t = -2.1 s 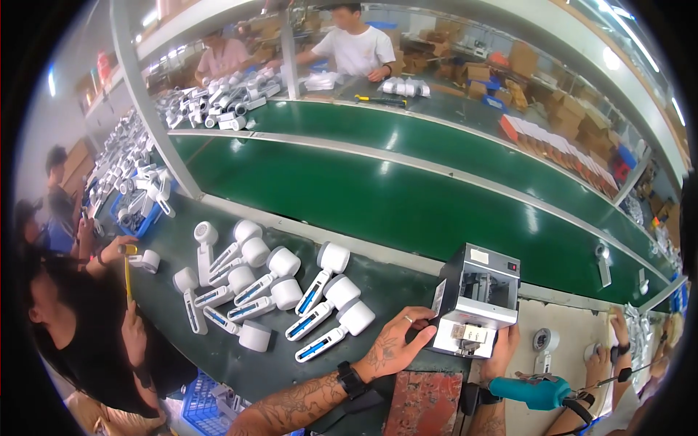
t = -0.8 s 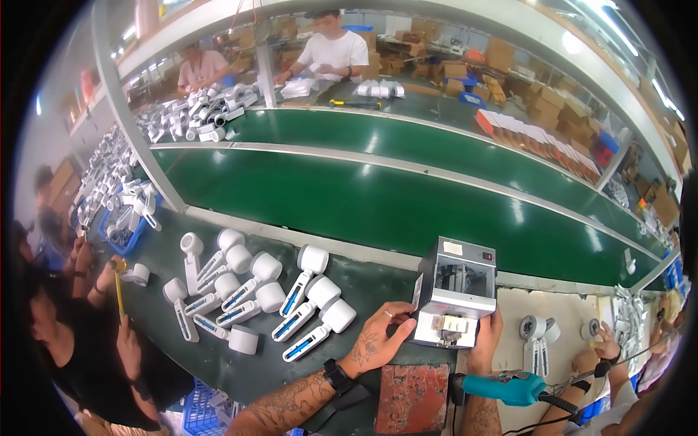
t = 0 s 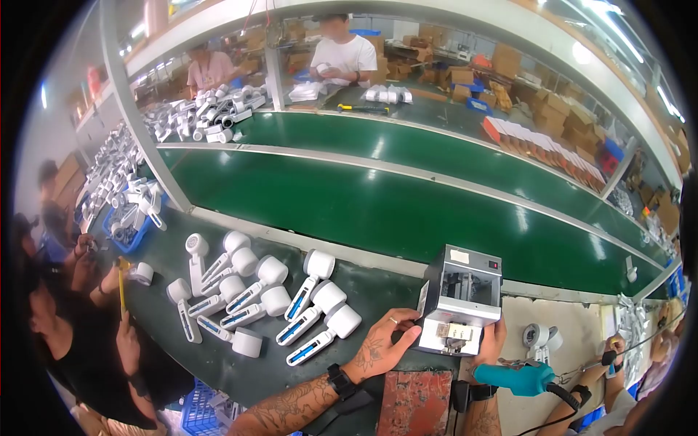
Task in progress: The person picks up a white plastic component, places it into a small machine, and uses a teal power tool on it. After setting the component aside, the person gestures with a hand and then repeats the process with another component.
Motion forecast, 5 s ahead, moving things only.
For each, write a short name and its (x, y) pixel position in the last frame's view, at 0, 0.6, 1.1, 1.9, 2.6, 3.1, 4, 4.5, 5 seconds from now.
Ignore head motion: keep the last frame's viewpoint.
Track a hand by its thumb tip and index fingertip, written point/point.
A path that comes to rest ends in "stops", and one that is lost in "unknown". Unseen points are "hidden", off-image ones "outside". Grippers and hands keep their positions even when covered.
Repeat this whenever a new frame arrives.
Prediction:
white handheld fan body with blue battery: (311, 281) (311, 281) (311, 281) (311, 281) (311, 281) (311, 281) (283, 257) (279, 269) (279, 269)
white handheld fan body with blue battery: (314, 312) (314, 312) (314, 312) (314, 312) (314, 312) (314, 312) (298, 284) (286, 301) (286, 301)
white handheld fan body with blue battery: (328, 335) (328, 335) (328, 335) (328, 335) (328, 335) (328, 335) (310, 306) (299, 316) (299, 316)
left hand: (416, 330)/(417, 316) (415, 330)/(416, 315) (417, 330)/(416, 315) (415, 329)/(416, 314) (415, 328)/(417, 313) (415, 339)/(415, 313) (326, 314)/(308, 268) (419, 331)/(420, 306) (411, 328)/(416, 307)

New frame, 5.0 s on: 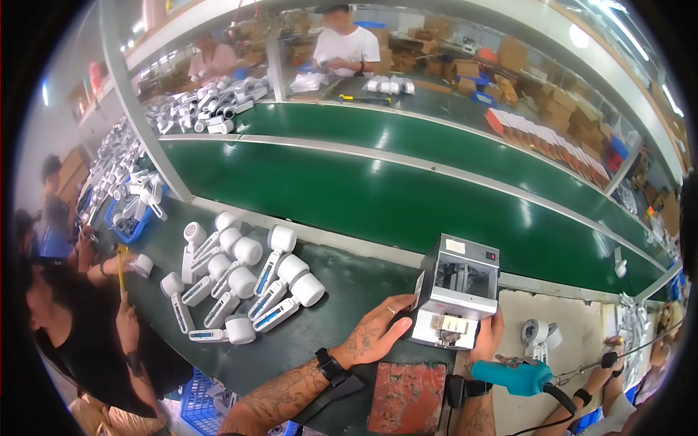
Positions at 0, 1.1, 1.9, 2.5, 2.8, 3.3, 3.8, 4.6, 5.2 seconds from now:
left hand: (405, 318)/(412, 297) (398, 314)/(405, 315) (398, 317)/(405, 319) (398, 317)/(404, 320) (401, 315)/(407, 311) (336, 271)/(304, 158) (324, 285)/(290, 158) (403, 320)/(409, 308) (400, 326)/(398, 318)

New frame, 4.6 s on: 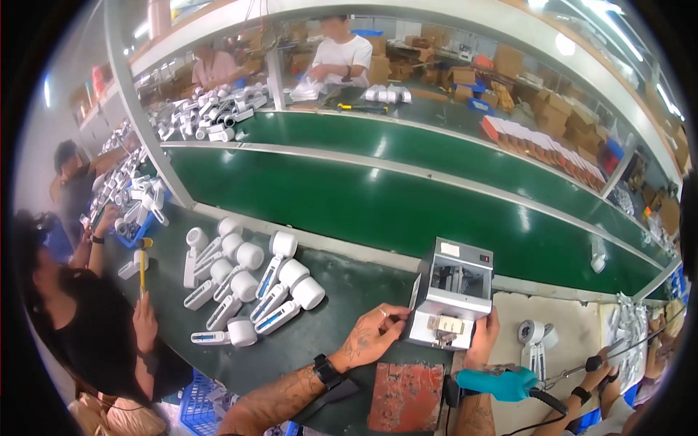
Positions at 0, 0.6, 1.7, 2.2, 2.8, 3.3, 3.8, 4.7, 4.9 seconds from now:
left hand: (400, 324)/(406, 312) (397, 330)/(395, 322) (384, 221)/(355, 161) (408, 334)/(409, 305) (409, 334)/(408, 305) (409, 333)/(408, 305) (408, 333)/(409, 305) (397, 307)/(394, 301) (400, 312)/(394, 310)

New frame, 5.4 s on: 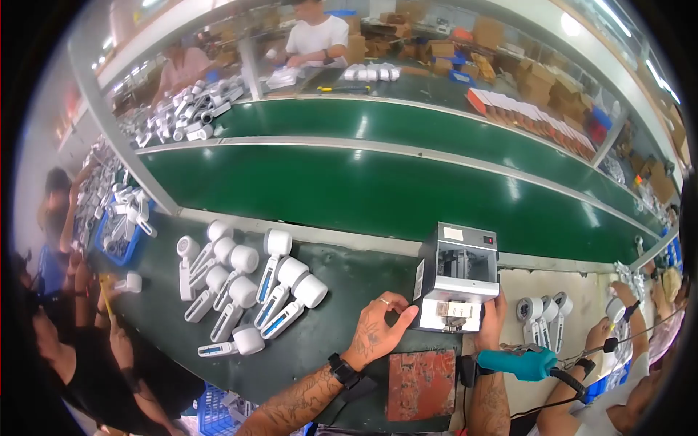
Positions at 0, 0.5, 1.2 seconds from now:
teal electric screwdriver: (518, 363) (518, 363) (505, 383)
right hand: (488, 290)/(483, 288) (487, 293)/(485, 288) (508, 370)/(499, 332)

